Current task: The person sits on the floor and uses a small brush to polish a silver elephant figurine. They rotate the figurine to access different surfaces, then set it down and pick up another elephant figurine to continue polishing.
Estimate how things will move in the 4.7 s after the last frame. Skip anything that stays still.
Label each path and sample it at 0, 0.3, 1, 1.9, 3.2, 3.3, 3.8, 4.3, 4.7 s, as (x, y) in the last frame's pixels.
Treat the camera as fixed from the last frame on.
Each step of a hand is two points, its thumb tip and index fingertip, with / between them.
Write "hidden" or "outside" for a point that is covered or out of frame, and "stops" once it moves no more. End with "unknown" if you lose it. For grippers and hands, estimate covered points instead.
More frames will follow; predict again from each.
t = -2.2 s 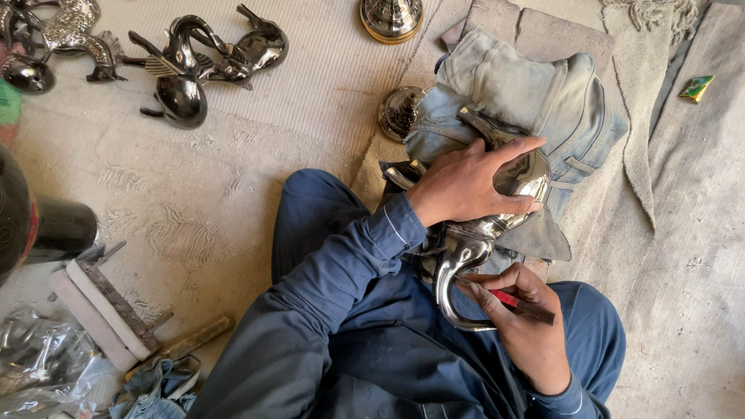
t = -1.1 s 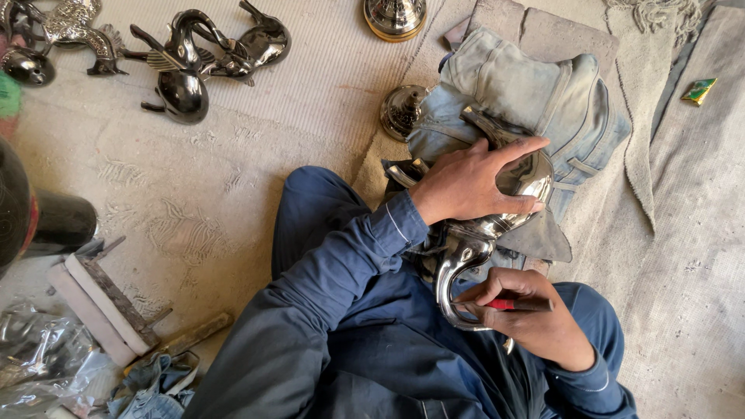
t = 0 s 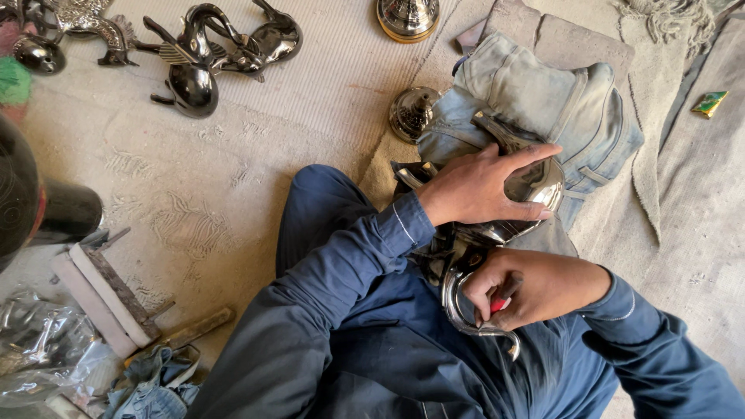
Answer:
silver elephant figurine with raised trunk: (506, 213) (500, 206) (617, 302) (592, 356) outside outside (624, 380) (635, 382) (633, 381)
thin red-handled tool: (499, 301) (544, 292) outside outside outside outside outside outside outside
left hand: (548, 220)/(563, 144) (541, 177)/(554, 135) (642, 317)/(617, 209) outside/(524, 273) outside outside/(551, 389) outside/(557, 337) outside/(568, 339) outside/(570, 339)
right hand: (507, 327)/(504, 323) (502, 298)/(515, 296) outside outside outside outside outside outside outside

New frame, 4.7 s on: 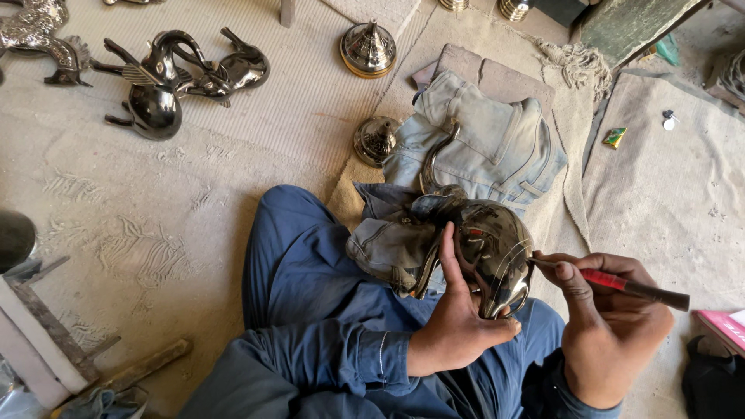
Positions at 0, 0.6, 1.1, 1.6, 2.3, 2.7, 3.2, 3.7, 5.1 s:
silver elephant figurine with raised trunk: (487, 244) (487, 247) (487, 248) (487, 249) (453, 249) (449, 249) (447, 248) (444, 249) (437, 247)
thin red-handled tool: (605, 279) (598, 309) (552, 351) (535, 358) (557, 299) (545, 278) (544, 269) (541, 279) (531, 303)
left hand: (514, 323)/(448, 227) (512, 326)/(448, 229) (516, 327)/(448, 229) (518, 325)/(447, 229) (458, 333)/(414, 222) (455, 330)/(410, 223) (456, 330)/(409, 222) (451, 329)/(407, 221) (438, 328)/(403, 221)
right hand: (567, 260)/(579, 259) (554, 284)/(564, 290) (530, 311)/(536, 320) (523, 315)/(531, 318) (519, 277)/(535, 282) (506, 260)/(521, 260) (502, 259)/(516, 254) (500, 270)/(512, 265) (494, 300)/(499, 293)

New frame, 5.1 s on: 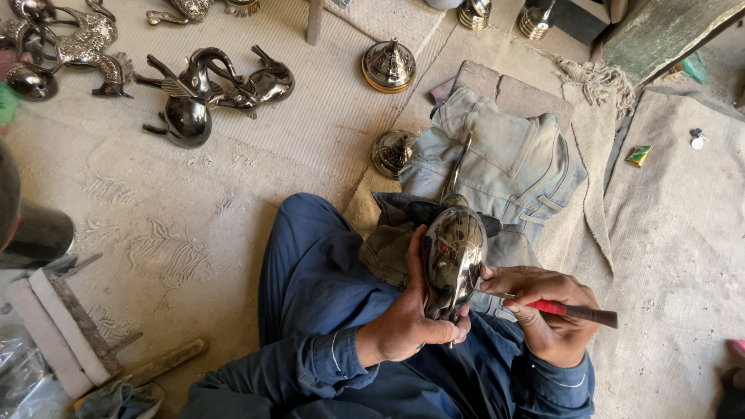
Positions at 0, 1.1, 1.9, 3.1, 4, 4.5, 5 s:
silver elephant figurine with raised trunk: (455, 251) (492, 256) (491, 254) (490, 253) (452, 253) (446, 253) (444, 253)
thin red-handled tool: (549, 306) (599, 301) (593, 313) (555, 353) (544, 291) (539, 276) (536, 287)
left hand: (455, 330)/(423, 225) (504, 339)/(452, 237) (504, 335)/(451, 234) (513, 335)/(449, 234) (455, 336)/(416, 228) (445, 335)/(411, 227) (444, 334)/(411, 227)
right hand: (512, 302)/(517, 296) (556, 277)/(573, 287) (551, 285)/(562, 296) (527, 313)/(518, 326) (509, 271)/(523, 271) (499, 268)/(509, 264) (498, 276)/(507, 274)

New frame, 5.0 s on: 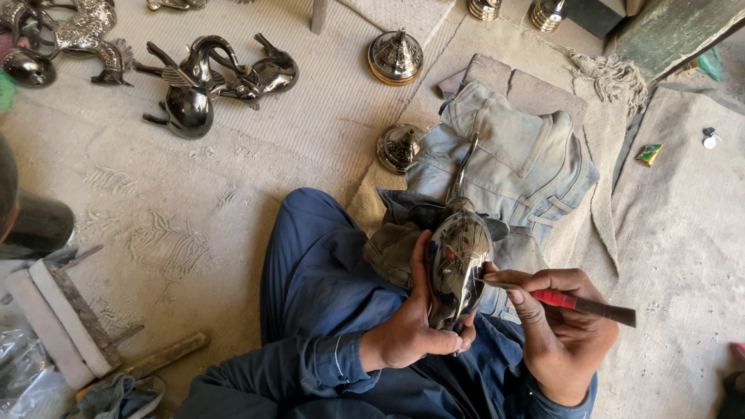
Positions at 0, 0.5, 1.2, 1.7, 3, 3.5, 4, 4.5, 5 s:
silver elephant figurine with raised trunk: (459, 257) (457, 256) (454, 253) (411, 243) (418, 188) (342, 130) (322, 126) (320, 133) (320, 133)
thin red-handled tool: (556, 298) (555, 309) (551, 314) (553, 278) (538, 267) (536, 266) stops
left hand: (458, 340)/(424, 229) (456, 339)/(424, 229) (450, 337)/(422, 227) (405, 309)/(416, 258) (371, 238)/(399, 221) (311, 170)/(324, 133) (300, 146)/(321, 100) (311, 169)/(305, 140) (260, 31)/(233, 14)
right hand: (516, 284)/(526, 282) (514, 291)/(526, 291) (507, 302)/(520, 298) (527, 263)/(537, 263) (524, 254)/(526, 255) (518, 253)/(522, 252) stops

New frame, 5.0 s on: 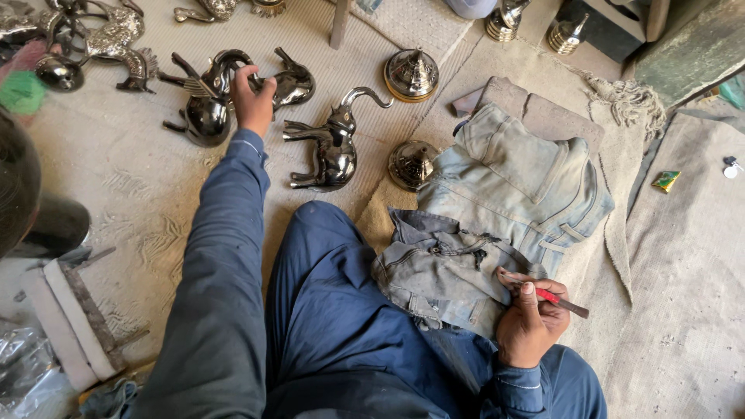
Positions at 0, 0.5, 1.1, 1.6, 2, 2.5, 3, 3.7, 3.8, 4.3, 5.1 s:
large silver elephant figurine with curved trunk: (207, 105) (214, 105) (202, 125) (200, 193) (227, 220) (224, 208) (200, 249) (122, 303) (121, 304) (128, 301) (304, 248)
left hand: (283, 52)/(258, 35) (270, 63)/(262, 33) (210, 128)/(209, 128) (160, 97)/(162, 89) (238, 155)/(192, 119) (251, 186)/(186, 167) (217, 235)/(197, 212) (142, 274)/(121, 262) (146, 265)/(119, 261) (173, 287)/(129, 248) (339, 239)/(321, 175)

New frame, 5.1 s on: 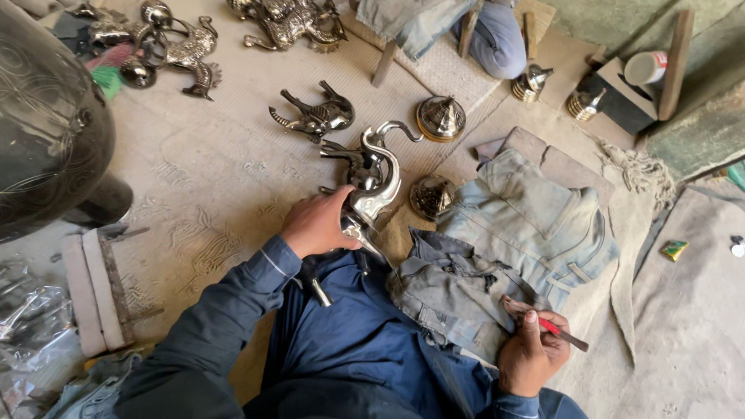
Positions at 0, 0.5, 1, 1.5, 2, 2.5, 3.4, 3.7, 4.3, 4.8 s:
thin red-handled tool: (549, 327) (551, 326) (550, 323) (549, 323) (552, 324) (552, 327) (646, 346) (620, 278) (594, 368) (558, 318)
large silver elephant figurine with curved trunk: (349, 221) (265, 233) (174, 271) (178, 280) stops
silver elephant figurine with ridged trunk: (325, 118) (325, 118) (325, 118) (330, 111) (330, 110) (334, 113) (518, 279) (514, 280) (514, 326) (500, 332)
left hand: (358, 246)/(351, 187) (285, 225)/(283, 193) (188, 259)/(164, 246) (335, 106)/(346, 76) (329, 102)/(326, 101) (340, 97)/(339, 93) (466, 294)/(479, 245) (470, 306)/(475, 252) (476, 298)/(505, 285) (471, 302)/(506, 294)
right hand: (530, 312)/(535, 312) (533, 312)/(537, 313) (533, 308)/(536, 309) (532, 310)/(536, 310) (533, 313)/(538, 314) (532, 317)/(537, 317) (622, 309)/(628, 316) (591, 278)/(596, 275) (567, 340)/(576, 344) (533, 310)/(538, 310)

